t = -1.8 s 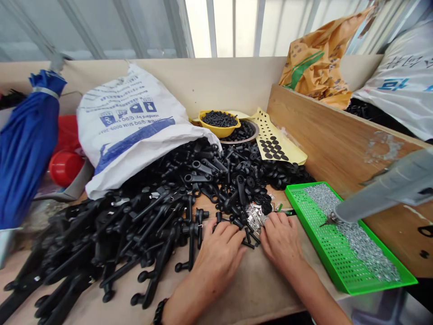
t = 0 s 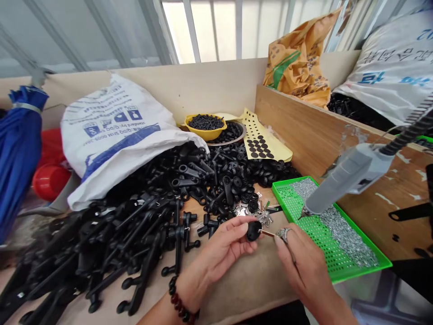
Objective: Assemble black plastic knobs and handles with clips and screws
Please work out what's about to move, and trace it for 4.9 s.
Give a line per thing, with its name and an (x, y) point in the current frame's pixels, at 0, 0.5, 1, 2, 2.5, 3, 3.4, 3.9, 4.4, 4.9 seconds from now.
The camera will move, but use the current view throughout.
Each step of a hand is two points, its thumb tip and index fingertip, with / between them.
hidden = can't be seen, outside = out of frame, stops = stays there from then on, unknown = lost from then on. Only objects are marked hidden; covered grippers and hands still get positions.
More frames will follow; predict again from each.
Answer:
small tape-wrapped hand tool: (283, 235) (271, 241) (261, 244) (264, 254) (266, 260) (268, 267) (265, 264) (265, 269) (269, 268) (269, 267)
round black plastic knob: (254, 231) (257, 244) (252, 246) (251, 263) (256, 272) (261, 286) (259, 281) (259, 281) (260, 280) (263, 280)
flat metal clip: (268, 233) (264, 245) hidden hidden hidden hidden hidden hidden hidden hidden
left hand: (252, 225)/(258, 221) (261, 239)/(261, 234) (252, 253)/(256, 238) (254, 267)/(253, 251) (259, 277)/(259, 260) (261, 295)/(263, 277) (261, 284)/(261, 273) (260, 282)/(260, 274) (267, 281)/(266, 274) (267, 281)/(267, 278)
right hand: (281, 240)/(280, 254) (275, 246)/(274, 261) (259, 253)/(261, 264) (266, 262)/(265, 277) (273, 268)/(262, 274) (273, 275)/(265, 288) (270, 275)/(266, 286) (268, 281)/(267, 291) (270, 275)/(270, 290) (273, 278)/(270, 287)

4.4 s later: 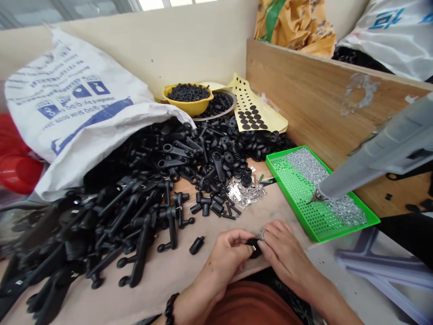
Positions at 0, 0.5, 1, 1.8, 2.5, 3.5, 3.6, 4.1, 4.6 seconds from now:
small tape-wrapped hand tool: (262, 236) (262, 235) (263, 242) (269, 230) (261, 236) hidden hidden hidden hidden
round black plastic knob: (254, 247) (256, 247) (257, 246) (257, 239) (252, 245) (258, 233) (258, 233) (261, 235) (262, 238)
short black plastic sleeve: hidden hidden hidden (229, 244) (242, 245) (250, 236) (250, 237) (251, 240) hidden
left hand: (259, 248)/(258, 242) (260, 248)/(260, 245) (255, 241)/(258, 247) (229, 247)/(232, 235) (241, 243)/(250, 239) (243, 247)/(255, 245) (243, 248)/(255, 245) (245, 249)/(258, 243) (252, 259)/(264, 248)
right hand: (263, 242)/(263, 254) (265, 244)/(263, 252) (261, 250)/(263, 263) (264, 240)/(266, 253) (258, 244)/(260, 258) (260, 226)/(258, 244) (260, 226)/(258, 245) (260, 224)/(262, 243) (259, 229)/(257, 243)

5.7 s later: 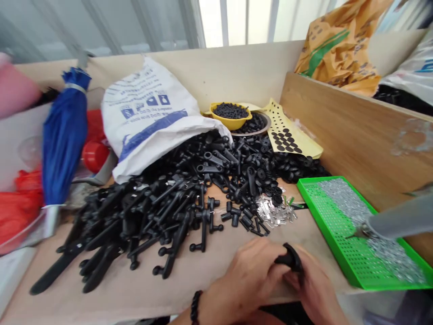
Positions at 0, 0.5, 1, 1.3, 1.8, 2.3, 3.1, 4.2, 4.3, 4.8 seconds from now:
small tape-wrapped hand tool: hidden hidden hidden (291, 240) (299, 240) (307, 240) hidden (306, 235) (306, 235) (302, 239)
round black plastic knob: (293, 257) (282, 250) (288, 245) (285, 249) (291, 248) (299, 247) (305, 236) (299, 240) (300, 240) (296, 242)
short black plastic sleeve: (282, 259) (276, 249) (276, 241) (274, 244) (279, 242) (284, 241) (294, 228) hidden hidden hidden
black plastic handle arm: hidden hidden hidden hidden hidden (238, 195) (271, 230) (288, 246) (288, 246) (284, 248)
left hand: (286, 267)/(291, 265) (272, 254)/(280, 253) (218, 204)/(218, 205) (277, 245)/(277, 246) (259, 212)/(257, 199) (234, 193)/(239, 189) (282, 236)/(288, 233) (296, 264)/(294, 230) (297, 263)/(294, 231) (293, 255)/(293, 233)
right hand: (289, 254)/(282, 251) (280, 244)/(279, 263) (289, 234)/(283, 255) (286, 242)/(283, 254) unknown

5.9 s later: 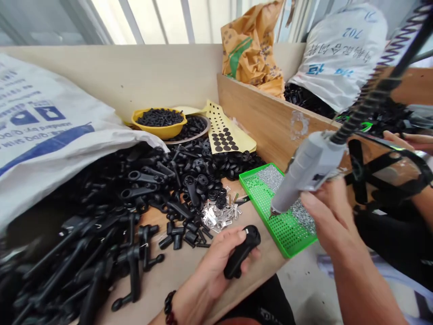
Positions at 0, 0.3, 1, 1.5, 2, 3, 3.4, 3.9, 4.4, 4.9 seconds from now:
gray electric screwdriver: (304, 168) (316, 166) (323, 175) (323, 177) (345, 179) (377, 190) (342, 184) stops
small tape-wrapped hand tool: hidden hidden (296, 173) (295, 178) (326, 167) (310, 184) (306, 178) stops
black plastic handle arm: (242, 252) (253, 245) (262, 241) (263, 240) (264, 239) (267, 240) (272, 241) stops
left hand: (249, 231)/(253, 240) (264, 227)/(266, 234) (274, 230)/(273, 230) (274, 229)/(273, 230) (276, 229)/(274, 230) (279, 232)/(277, 236) (285, 248)/(282, 242) (284, 247)/(284, 245) stops

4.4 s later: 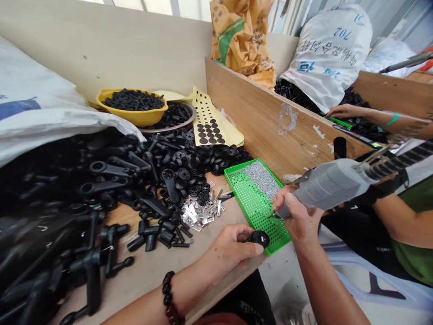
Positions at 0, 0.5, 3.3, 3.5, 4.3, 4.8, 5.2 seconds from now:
gray electric screwdriver: (326, 185) (326, 185) (269, 175) stops
small tape-wrapped hand tool: (291, 178) (291, 178) hidden (262, 206) (190, 233) (201, 224) (204, 224)
black plastic handle arm: (252, 240) (252, 240) hidden outside stops
left hand: (263, 249)/(264, 245) (265, 250)/(266, 246) outside/(2, 226) (134, 229)/(144, 220) (151, 248)/(163, 246) (165, 246)/(175, 247) (190, 249)/(198, 240)

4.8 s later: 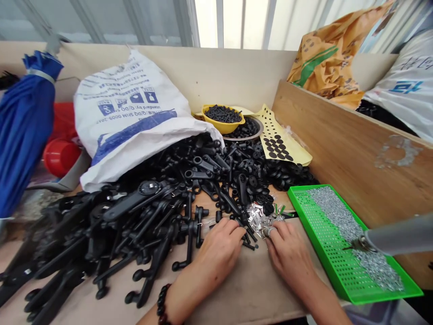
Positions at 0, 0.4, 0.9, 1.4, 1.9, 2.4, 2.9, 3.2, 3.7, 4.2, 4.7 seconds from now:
small tape-wrapped hand tool: (267, 231) (278, 233) (299, 232) (289, 244) (287, 243) (290, 243) (302, 238) (305, 237) (296, 242) (305, 241) (291, 247)
flat metal clip: hidden (268, 251) (286, 254) (276, 247) (273, 249) (275, 247) (285, 240) (289, 242) (282, 253) (289, 245) hidden
round black plastic knob: hidden hidden hidden hidden hidden hidden (264, 219) (280, 236) (279, 243) (280, 246) (277, 246)
left hand: (240, 239)/(246, 243) (261, 250)/(268, 246) (276, 254)/(277, 254) (268, 245)/(272, 251) (262, 233)/(263, 233) (266, 203)/(267, 207) (263, 214)/(265, 205) (285, 241)/(281, 226) (281, 242)/(283, 235) (286, 243)/(276, 236) (287, 252)/(282, 238)
right hand: (271, 238)/(267, 241) (272, 238)/(268, 237) (291, 236)/(285, 229) (286, 252)/(281, 251) (284, 255)/(278, 242) (286, 246)/(279, 252) (296, 242)/(289, 248) (302, 241)/(298, 253) (298, 248)/(286, 253) (304, 248)/(300, 260) (291, 253)/(287, 266)

